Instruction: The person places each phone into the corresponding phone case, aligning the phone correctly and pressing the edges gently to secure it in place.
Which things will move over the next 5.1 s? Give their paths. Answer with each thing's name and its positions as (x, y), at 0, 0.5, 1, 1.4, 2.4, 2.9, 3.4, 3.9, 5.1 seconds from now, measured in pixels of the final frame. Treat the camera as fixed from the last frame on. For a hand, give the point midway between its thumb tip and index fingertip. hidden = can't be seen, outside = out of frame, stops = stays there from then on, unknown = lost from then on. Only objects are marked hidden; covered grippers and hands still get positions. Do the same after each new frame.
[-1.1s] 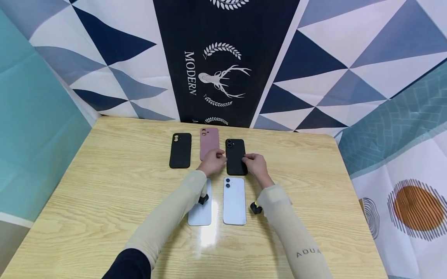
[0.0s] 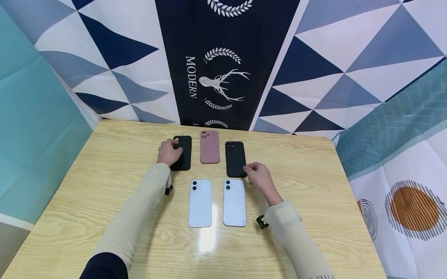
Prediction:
left hand: (186, 144) (185, 146) (185, 150) (185, 152) (186, 153) (186, 153) (185, 152) (184, 151) (180, 151)
right hand: (253, 167) (253, 173) (252, 179) (252, 181) (249, 183) (247, 185) (246, 189) (246, 188) (247, 180)

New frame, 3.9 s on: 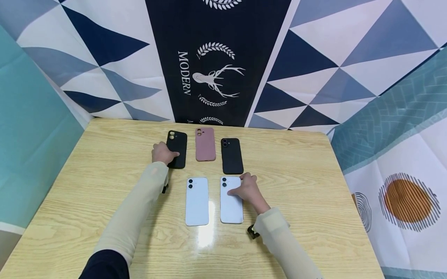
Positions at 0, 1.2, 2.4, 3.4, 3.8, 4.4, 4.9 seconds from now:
black phone case: (176, 150) (175, 150) (185, 148) (200, 151) (207, 157) (214, 161) (218, 164)
white smartphone: (232, 199) (230, 197) (231, 187) (230, 181) (229, 179) (229, 175) (228, 172)
left hand: (179, 150) (175, 149) (184, 146) (198, 150) (205, 154) (212, 158) (215, 161)
right hand: (242, 185) (243, 177) (248, 170) (249, 163) (248, 161) (247, 157) (248, 155)

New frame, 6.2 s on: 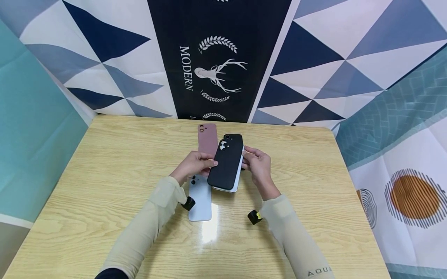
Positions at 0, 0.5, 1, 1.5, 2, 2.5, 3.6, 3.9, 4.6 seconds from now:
black phone case: (226, 164) (225, 164) (226, 164) (227, 164) (229, 165) (229, 165) (216, 142) (214, 142) (216, 145)
white smartphone: (228, 167) (227, 167) (226, 165) (227, 164) (229, 165) (229, 165) (216, 142) (214, 142) (216, 145)
left hand: (223, 161) (224, 161) (224, 162) (227, 164) (229, 168) (232, 169) (224, 148) stops
right hand: (251, 150) (248, 147) (248, 146) (248, 146) (246, 147) (245, 145) (237, 163) (237, 159) (238, 157)

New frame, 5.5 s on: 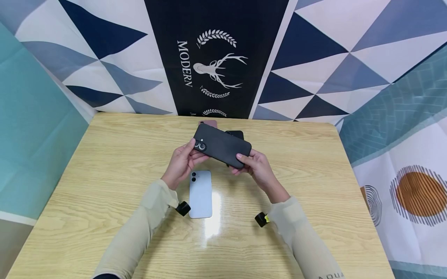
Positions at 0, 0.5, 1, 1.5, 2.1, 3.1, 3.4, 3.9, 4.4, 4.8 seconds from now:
black phone case: (222, 145) (223, 156) (226, 160) (226, 163) (229, 150) (232, 144) (231, 148) (230, 142) stops
white smartphone: (222, 145) (223, 156) (226, 160) (226, 163) (229, 150) (232, 144) (231, 148) (230, 142) stops
left hand: (206, 138) (209, 143) (214, 145) (216, 145) (221, 149) (225, 154) (223, 155) (219, 147) (222, 147) (222, 148)
right hand: (244, 156) (244, 153) (241, 155) (240, 157) (247, 148) (249, 145) (258, 146) (257, 143) (254, 149) (260, 157)

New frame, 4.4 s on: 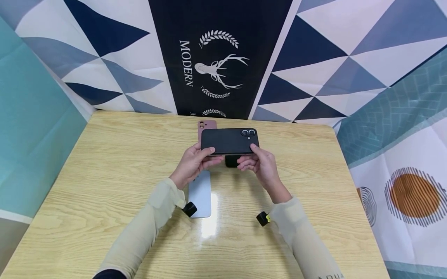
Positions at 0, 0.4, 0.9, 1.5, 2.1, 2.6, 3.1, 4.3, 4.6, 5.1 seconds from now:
left hand: (222, 147) (223, 148) (222, 148) (221, 148) (222, 149) (226, 150) (226, 152) (228, 157) stops
right hand: (255, 149) (260, 157) (260, 158) (262, 157) (253, 159) (247, 160) (240, 159) (247, 150) stops

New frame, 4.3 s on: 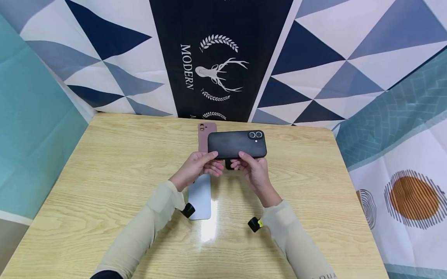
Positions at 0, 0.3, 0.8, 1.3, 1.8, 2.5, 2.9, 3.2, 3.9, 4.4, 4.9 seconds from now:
black phone case: (237, 144) (237, 143) (238, 142) (238, 148) (235, 153) (233, 146) (242, 145) (251, 143) (260, 146) stops
white smartphone: (237, 144) (237, 143) (238, 142) (238, 148) (235, 153) (233, 146) (242, 145) (251, 143) (260, 146) stops
left hand: (228, 159) (228, 158) (230, 157) (225, 153) (226, 151) (228, 149) (238, 150) (247, 148) (258, 152) stops
right hand: (246, 152) (247, 151) (249, 150) (252, 153) (252, 154) (253, 144) (260, 144) (268, 141) (276, 144) stops

